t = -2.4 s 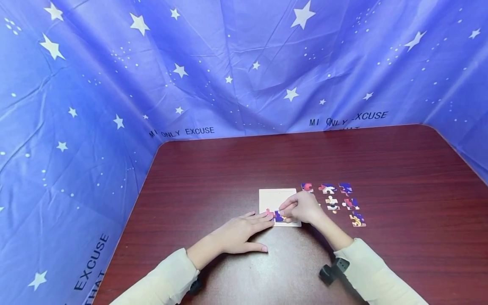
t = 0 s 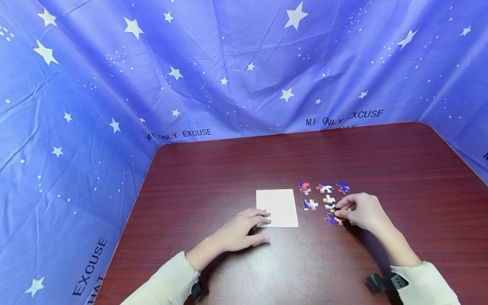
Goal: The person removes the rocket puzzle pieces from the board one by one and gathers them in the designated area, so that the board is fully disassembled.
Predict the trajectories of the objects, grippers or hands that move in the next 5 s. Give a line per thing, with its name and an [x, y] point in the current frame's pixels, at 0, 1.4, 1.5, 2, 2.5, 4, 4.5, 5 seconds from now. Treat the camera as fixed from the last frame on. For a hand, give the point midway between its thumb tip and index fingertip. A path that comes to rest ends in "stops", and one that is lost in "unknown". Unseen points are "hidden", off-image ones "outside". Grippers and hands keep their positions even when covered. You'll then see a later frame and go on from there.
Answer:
pink and light blue puzzle piece: [265, 219] [265, 217] [265, 217] [266, 216] [267, 216] [276, 217] [298, 217] hidden
left hand: [273, 231] [267, 210] stops
right hand: [341, 214] [275, 214] [273, 215] [272, 216] [274, 217] [279, 212] [301, 212] unknown

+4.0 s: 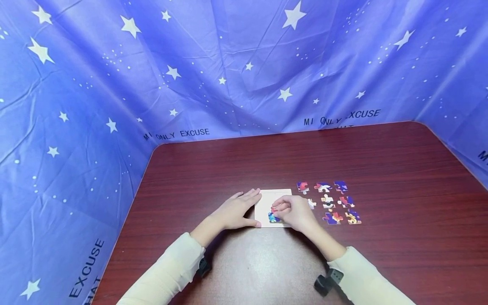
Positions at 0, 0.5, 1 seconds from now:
pink and light blue puzzle piece: [274, 217] [296, 217] hidden
right hand: [277, 212] [299, 211] unknown

